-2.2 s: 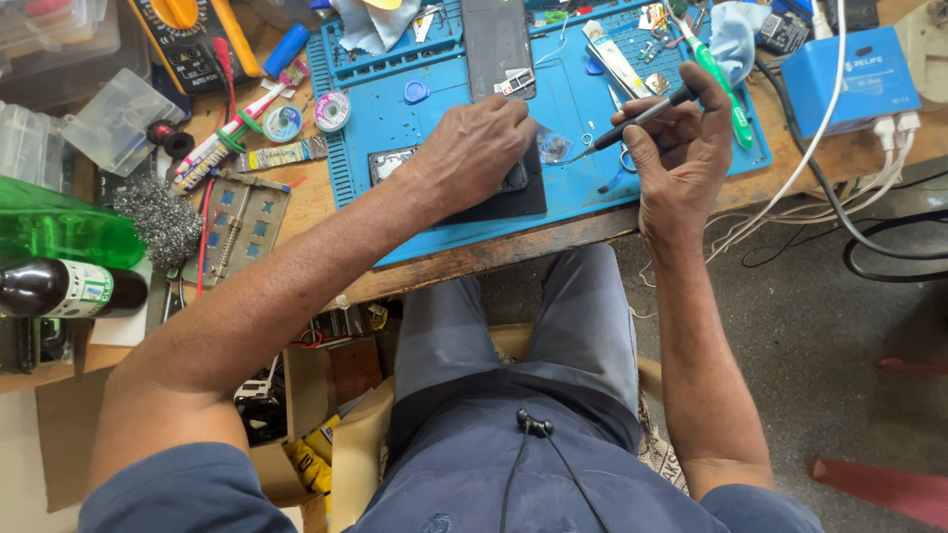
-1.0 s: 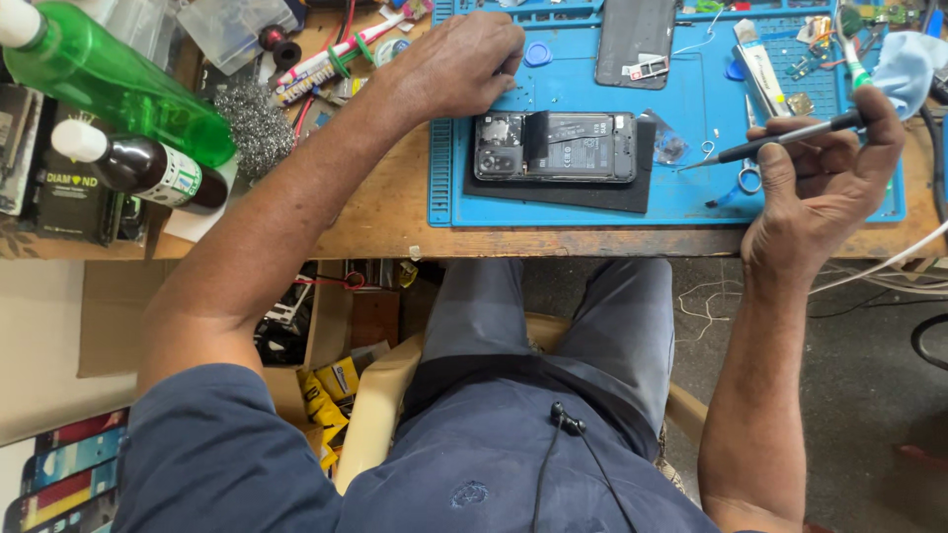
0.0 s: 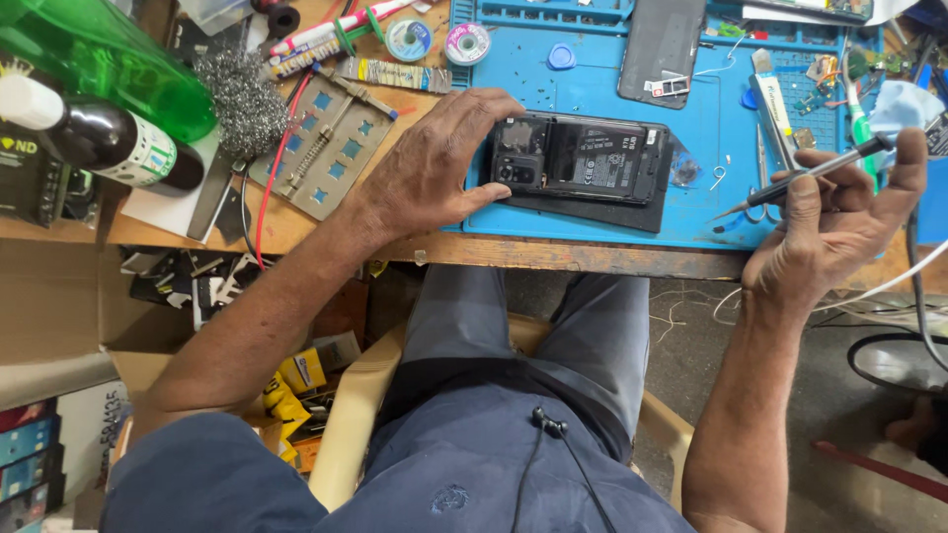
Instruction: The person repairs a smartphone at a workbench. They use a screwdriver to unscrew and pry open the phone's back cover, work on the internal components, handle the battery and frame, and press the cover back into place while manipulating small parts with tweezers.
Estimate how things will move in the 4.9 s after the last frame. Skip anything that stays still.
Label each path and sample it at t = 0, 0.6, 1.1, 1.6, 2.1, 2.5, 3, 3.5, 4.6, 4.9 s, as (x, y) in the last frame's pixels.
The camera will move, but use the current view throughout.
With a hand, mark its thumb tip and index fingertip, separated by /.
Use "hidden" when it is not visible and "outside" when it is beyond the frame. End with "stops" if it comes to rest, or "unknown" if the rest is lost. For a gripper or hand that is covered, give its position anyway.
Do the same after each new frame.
black precision screwdriver: (807, 178) (755, 182) (756, 184) (758, 185) (760, 184) (762, 184) (759, 188) (758, 190) (772, 184) (744, 166)
small rectangular camera cover: (517, 152) (517, 161) (518, 163) (523, 166) (521, 146) (538, 100) (569, 77) (580, 79) stops
left hand: (501, 197)/(516, 107) (493, 201)/(534, 154) (484, 182)/(549, 170) (483, 178)/(542, 168) (502, 161)/(527, 145) (522, 96)/(546, 79) (562, 64)/(584, 42) (575, 35)/(600, 29) (491, 190)/(489, 186) (489, 195)/(506, 141)
right hand: (793, 191)/(894, 158) (750, 183)/(819, 135) (751, 183)/(821, 137) (756, 187)/(825, 137) (756, 181)/(825, 135) (755, 181)/(826, 136) (755, 183)/(826, 133) (758, 181)/(825, 134) (772, 183)/(865, 145) (746, 167)/(859, 131)

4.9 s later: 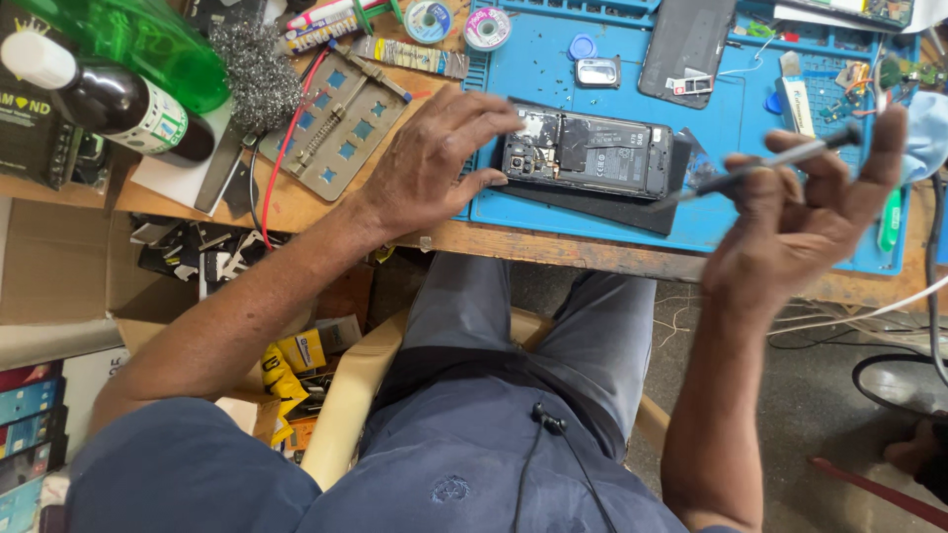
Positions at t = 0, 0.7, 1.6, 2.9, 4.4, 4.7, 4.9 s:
opened black smartphone: (587, 151) (587, 153) (583, 146) (580, 151) (588, 155) (596, 135) (606, 73)
black precision screwdriver: (758, 169) (554, 129) (522, 125) (539, 111) (786, 195) stops
left hand: (496, 184)/(516, 129) (497, 180)/(515, 107) (498, 179)/(517, 104) (487, 157)/(491, 144) (518, 195)/(564, 90) (533, 162)/(573, 27) outside
right hand: (760, 170)/(880, 139) (546, 146)/(595, 84) (519, 158)/(530, 69) (532, 141)/(563, 40) (641, 180)/(660, 106) (677, 155)/(665, 128) (674, 142)/(667, 108)

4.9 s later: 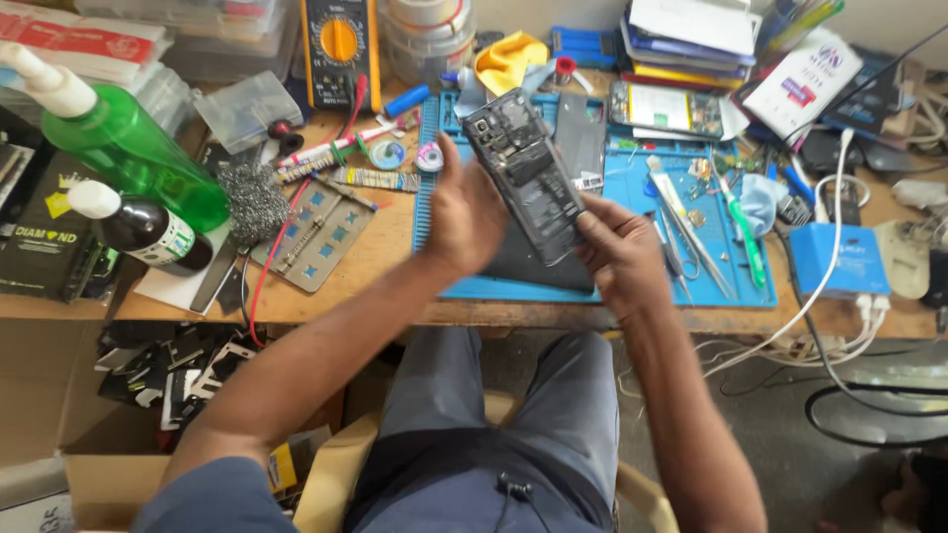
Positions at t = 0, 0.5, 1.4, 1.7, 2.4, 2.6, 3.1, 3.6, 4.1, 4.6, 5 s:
opened black smartphone: (526, 178) (528, 183) (533, 193) (533, 196) (531, 192) (530, 192) (532, 194) (534, 200) (528, 199) (528, 200) (534, 211)
left hand: (441, 128)/(522, 115) (471, 128)/(558, 120) (488, 140)/(558, 138) (491, 141)/(559, 149) (475, 137)/(569, 145) (474, 137)/(567, 143) (481, 138)/(564, 147) (483, 140)/(569, 151) (475, 143)/(558, 150) (474, 141)/(555, 148) (487, 148)/(556, 167)
right hand: (581, 218)/(572, 196) (594, 186)/(606, 148) (528, 178)/(517, 133) (531, 180)/(514, 126) (588, 183)/(598, 147) (562, 200)/(571, 170) (548, 206)/(566, 155) (561, 215)/(574, 169) (559, 230)/(557, 180) (560, 219)/(559, 188) (550, 207)/(528, 181)

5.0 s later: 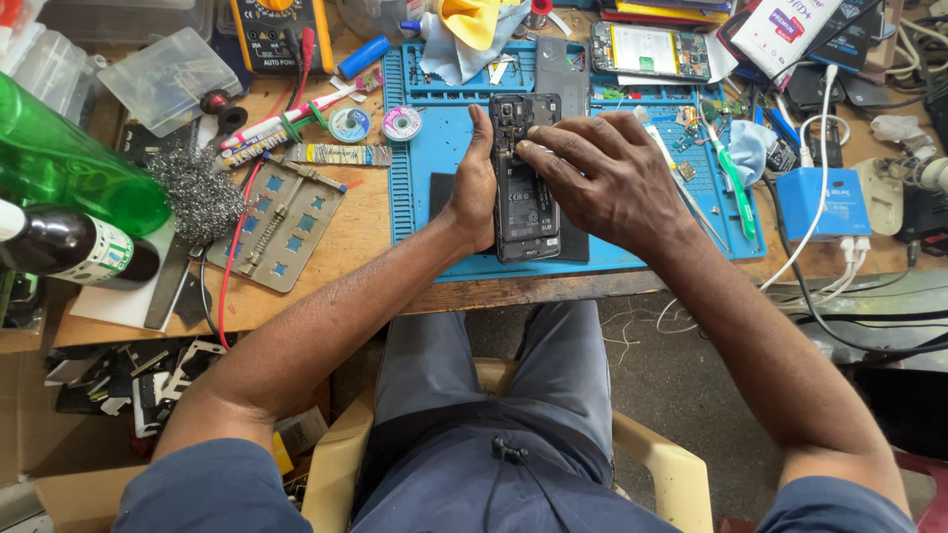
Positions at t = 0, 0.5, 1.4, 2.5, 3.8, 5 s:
opened black smartphone: (526, 178) (530, 186) (531, 187) (509, 152) (488, 117) (494, 120)
blue pry pick: (640, 141) (640, 141) (640, 141) (640, 141) hidden (573, 203)
left hand: (469, 108)/(547, 126) (479, 117)/(558, 133) (477, 112)/(566, 140) (439, 89)/(528, 75) (462, 94)/(499, 102) (514, 125)/(494, 98)
right hand: (547, 173)/(523, 147) (555, 142)/(543, 134) (553, 141)/(555, 128) (545, 189)/(570, 138) (644, 155)/(646, 139) (580, 206)/(582, 197)

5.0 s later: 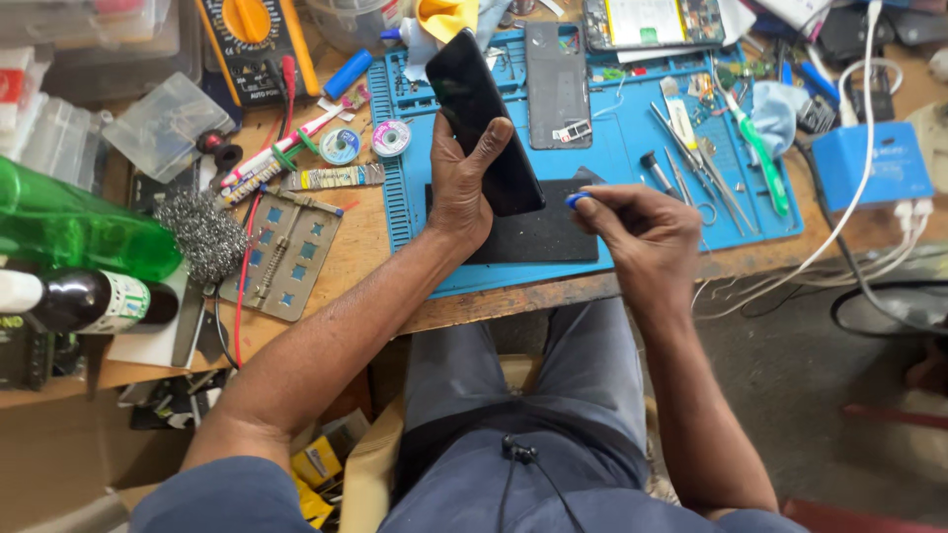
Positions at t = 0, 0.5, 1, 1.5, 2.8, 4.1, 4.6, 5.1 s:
opened black smartphone: (483, 123) (484, 127) (485, 130) (486, 129) (513, 139) (549, 162) (557, 170) (559, 168)
blue pry pick: (578, 200) (557, 198) (556, 197) (550, 179) (559, 77) (616, 108) (622, 122) (615, 122)
left hand: (503, 127)/(482, 98) (507, 135)/(476, 97) (514, 139)/(464, 88) (516, 140)/(473, 94) (548, 158)/(508, 99) (579, 197)/(537, 143) (585, 203)/(544, 151) (585, 206)/(543, 155)
right hand: (583, 205)/(585, 194) (561, 202)/(564, 190) (557, 203)/(564, 196) (551, 187)/(560, 179) (557, 81)/(569, 76) (624, 116)/(630, 104) (631, 127)/(634, 112) (631, 122)/(629, 118)

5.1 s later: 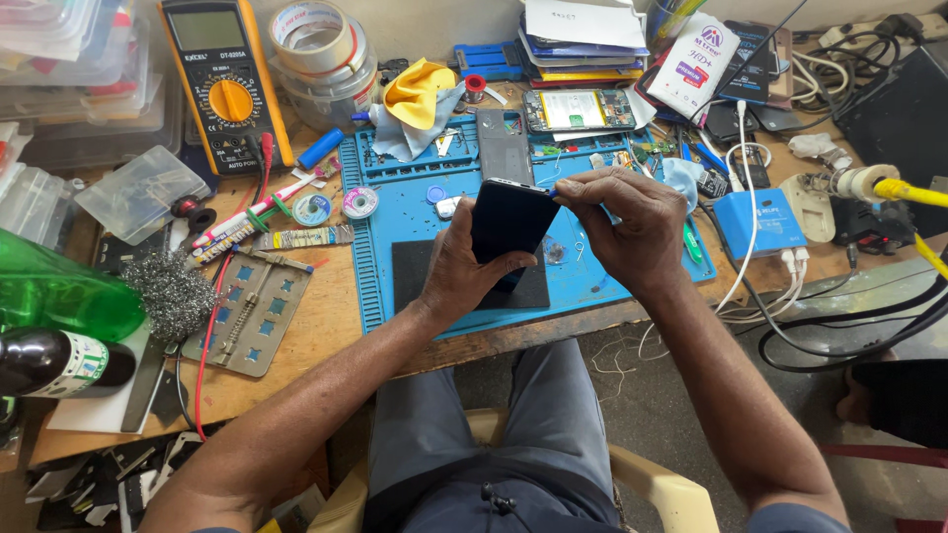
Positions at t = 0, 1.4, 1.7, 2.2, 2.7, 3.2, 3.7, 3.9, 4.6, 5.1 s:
opened black smartphone: (511, 228) (515, 224) (514, 227) (523, 228) (495, 262) (497, 263) (485, 264) (471, 259) (460, 262) (455, 264)
blue pry pick: (552, 191) (545, 184) (519, 182) (566, 199) (549, 243) (545, 241) (530, 238) (525, 237) hidden hidden
left hand: (535, 261)/(496, 218) (538, 256)/(500, 212) (539, 259)/(503, 215) (508, 269)/(503, 206) (471, 290)/(490, 240) (472, 290)/(488, 242) (470, 289)/(487, 228) (446, 274)/(437, 227) (442, 268)/(431, 251) (446, 271)/(435, 254)
right hand: (566, 191)/(564, 188) (553, 189)/(556, 182) (529, 186)/(531, 184) (574, 206)/(587, 200) (547, 246)/(552, 240) (548, 247)/(550, 234) (526, 239)/(529, 232) (526, 239)/(528, 230) (497, 244)/(496, 236) (469, 250)/(466, 241)

